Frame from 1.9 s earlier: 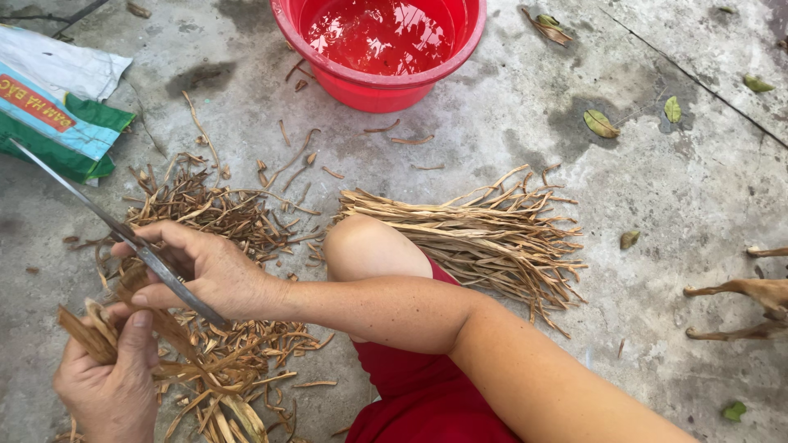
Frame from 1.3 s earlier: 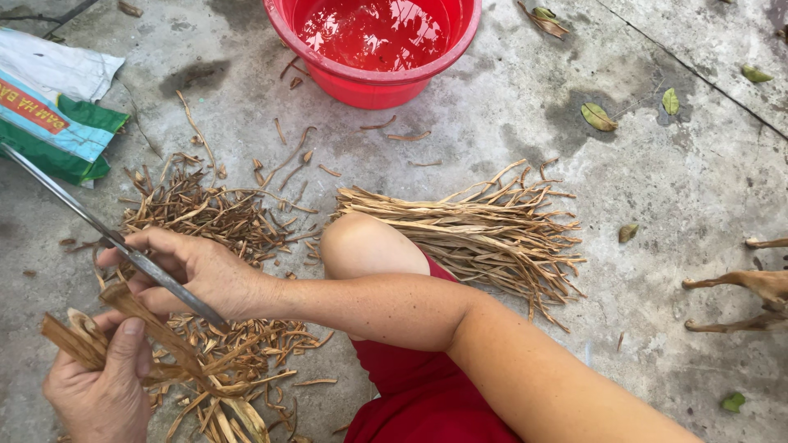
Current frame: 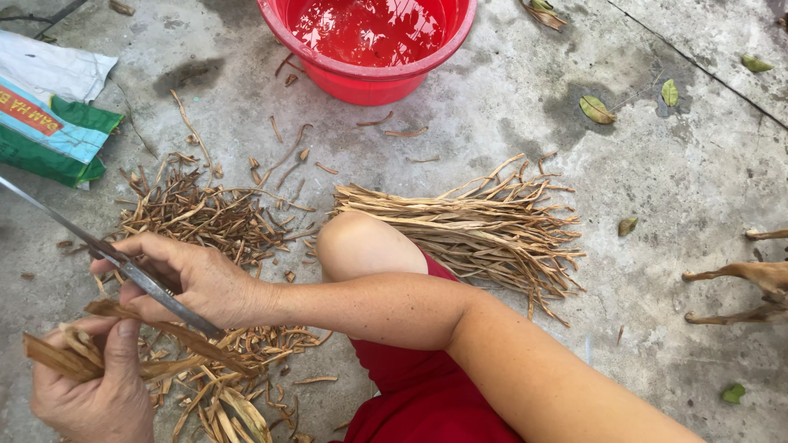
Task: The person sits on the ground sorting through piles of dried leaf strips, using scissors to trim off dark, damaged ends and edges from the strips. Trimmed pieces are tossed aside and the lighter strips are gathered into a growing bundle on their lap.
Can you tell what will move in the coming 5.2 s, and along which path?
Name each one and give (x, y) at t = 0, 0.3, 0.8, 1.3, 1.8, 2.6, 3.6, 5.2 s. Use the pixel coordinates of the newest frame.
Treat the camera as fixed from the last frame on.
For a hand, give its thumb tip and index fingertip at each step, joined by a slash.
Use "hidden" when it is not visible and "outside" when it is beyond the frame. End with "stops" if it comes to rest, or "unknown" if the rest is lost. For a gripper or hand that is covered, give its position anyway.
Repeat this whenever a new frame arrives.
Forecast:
large metal scissors: (121, 262) (118, 265) (122, 273) (122, 278) (132, 274) (167, 227) (137, 321) (161, 278)
thick bunch of dried leaf strips: (89, 357) (89, 357) (100, 359) (104, 356) (98, 355) (140, 316) (70, 375) hidden
left hand: (127, 327)/(117, 334) (126, 328)/(115, 333) (131, 334)/(119, 340) (127, 335)/(118, 343) (130, 326)/(119, 339) (168, 295)/(157, 291) (96, 345)/(87, 349) outside
right hand: (129, 311)/(108, 268) (128, 310)/(108, 269) (132, 320)/(116, 277) (133, 331)/(113, 284) (132, 331)/(115, 281) (157, 287)/(143, 235) (147, 371)/(131, 322) (164, 306)/(179, 283)

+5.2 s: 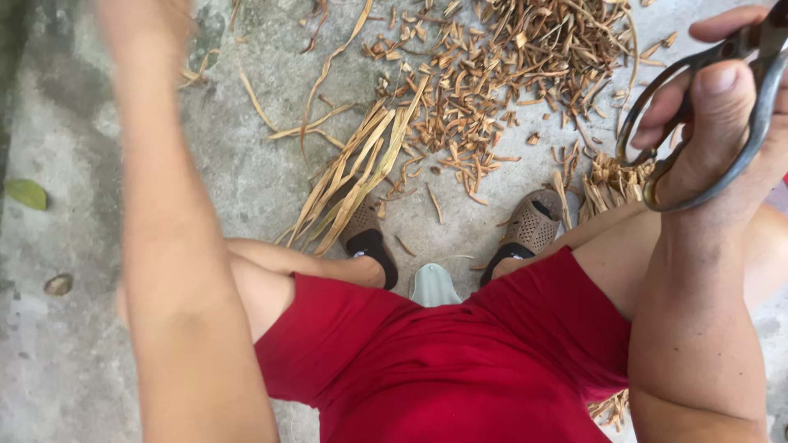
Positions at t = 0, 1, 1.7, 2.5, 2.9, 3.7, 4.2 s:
large metal scissors: (754, 49) (634, 49) (496, 92) (585, 48) (490, 140) (485, 181) (575, 89)
thick bunch of dried leaf strips: hidden (349, 54) (398, 2) (488, 61) outside outside outside
left hand: (194, 9)/(186, 10) (370, 42)/(369, 51) outside (530, 49)/(536, 49) outside outside outside
right hand: (718, 77)/(698, 65) (594, 82)/(593, 69) (508, 105)/(465, 105) (521, 94)/(549, 54) (463, 174)/(472, 133) (476, 208)/(474, 162) (531, 129)/(561, 65)

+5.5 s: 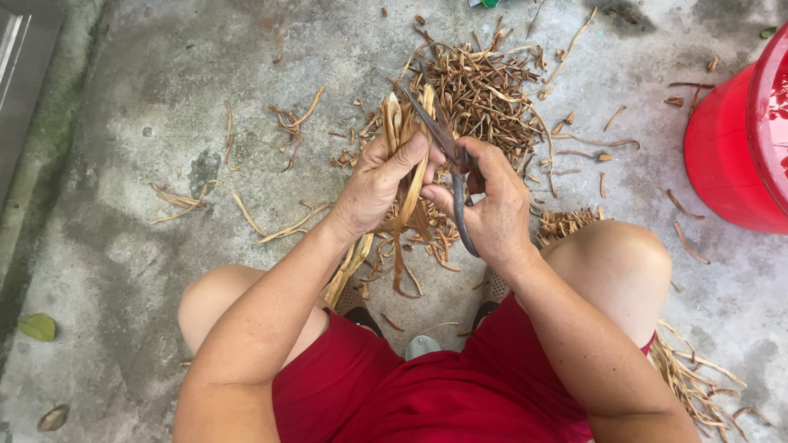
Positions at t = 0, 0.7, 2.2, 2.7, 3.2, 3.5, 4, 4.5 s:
large metal scissors: (454, 158) (451, 158) (510, 152) (496, 155) (485, 155) (484, 154) (473, 151) (534, 137)
thick bunch of dried leaf strips: (404, 148) (394, 141) hidden (280, 220) (290, 231) (284, 208) (301, 106) (379, 147)
right hand: (422, 192)/(460, 141) (423, 189)/(448, 152) (491, 167)/(491, 155) (473, 170)/(479, 160) (463, 176)/(470, 166) (463, 178)/(467, 165) (445, 184)/(453, 155) (472, 159)/(503, 118)

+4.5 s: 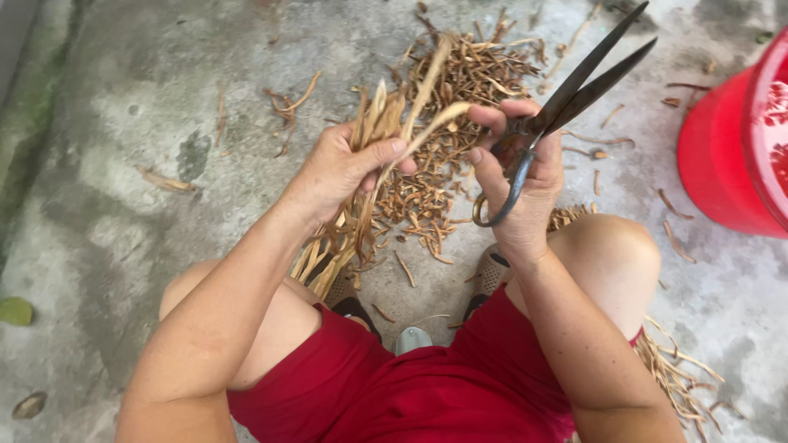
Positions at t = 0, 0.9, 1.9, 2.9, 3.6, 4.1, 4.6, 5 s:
large metal scissors: (533, 132) (592, 117) (523, 134) (511, 146) (487, 129) (663, 138) (731, 250) (765, 307)
thick bunch of dried leaf strips: (376, 138) (400, 108) (422, 121) (402, 114) (468, 135) (543, 131) (712, 245) outside
left hand: (401, 142)/(403, 142) (425, 115)/(431, 113) (447, 129)/(449, 127) (424, 115)/(426, 121) (459, 155)/(481, 71) (462, 157)/(478, 76) (403, 148)/(418, 71) (388, 162)/(401, 91)
right hand: (470, 153)/(503, 112) (547, 132)/(574, 109) (487, 165)/(509, 116) (480, 167)/(494, 134) (451, 158)/(490, 113) (606, 145)/(652, 123) outside (755, 349)/(780, 315)

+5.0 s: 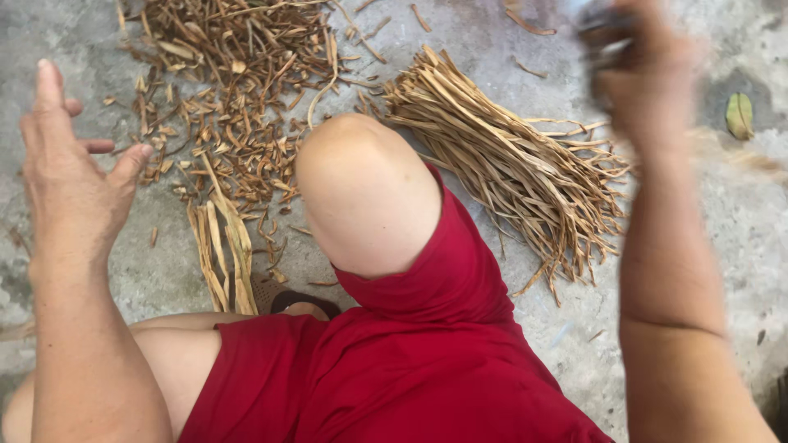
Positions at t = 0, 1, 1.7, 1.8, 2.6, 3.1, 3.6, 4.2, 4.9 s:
large metal scissors: (597, 31) hidden (185, 40) (183, 40) (104, 85) (148, 43) (174, 53) (119, 1) outside
thin bunch of dried leaf strips: hidden (223, 241) (197, 221) (182, 216) outside outside outside (75, 97) (103, 121)
left hand: (145, 157)/(37, 73) (196, 230)/(199, 229) (197, 220)/(193, 226) (187, 218)/(182, 221) (16, 134)/(33, 127) outside (10, 113)/(17, 88) (105, 114)/(93, 78) (143, 108)/(155, 89)
right hand: (610, 79)/(611, 29) (416, 2)/outside (199, 89)/(177, 45) (201, 92)/(178, 46) (127, 156)/(99, 59) (166, 115)/(145, 27) (187, 111)/(166, 64) (131, 92)/(96, 14) (112, 69)/outside

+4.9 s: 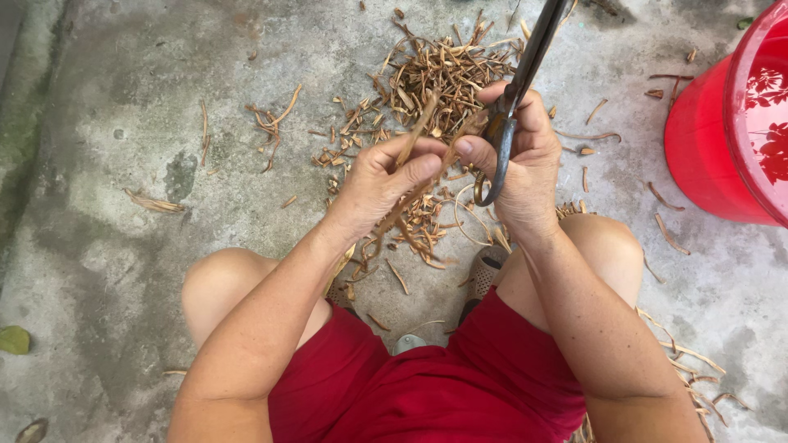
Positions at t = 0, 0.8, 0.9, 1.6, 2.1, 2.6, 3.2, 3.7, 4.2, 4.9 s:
large metal scissors: (506, 113) (475, 129) (459, 143) (431, 151) (443, 152) (423, 155) (430, 158) (475, 136) (483, 163) (456, 161)
thin bunch of dried leaf strips: (419, 160) (396, 142) (385, 137) (387, 140) (379, 143) (372, 146) (383, 149) (290, 149) (308, 212) (319, 248)
left hand: (437, 163)/(445, 154) (412, 143)/(418, 130) (402, 135)/(411, 124) (406, 138)/(408, 139) (397, 138)/(399, 135) (389, 140)/(391, 137) (405, 152)/(406, 143) (271, 122)/(296, 130) unknown
right hand: (458, 143)/(486, 97) (437, 164)/(460, 104) (425, 177)/(450, 112) (401, 195)/(431, 135) (416, 183)/(429, 150) (397, 197)/(420, 139) (402, 185)/(416, 155) (453, 147)/(453, 145) (461, 167)/(462, 165) (434, 189)/(448, 155)

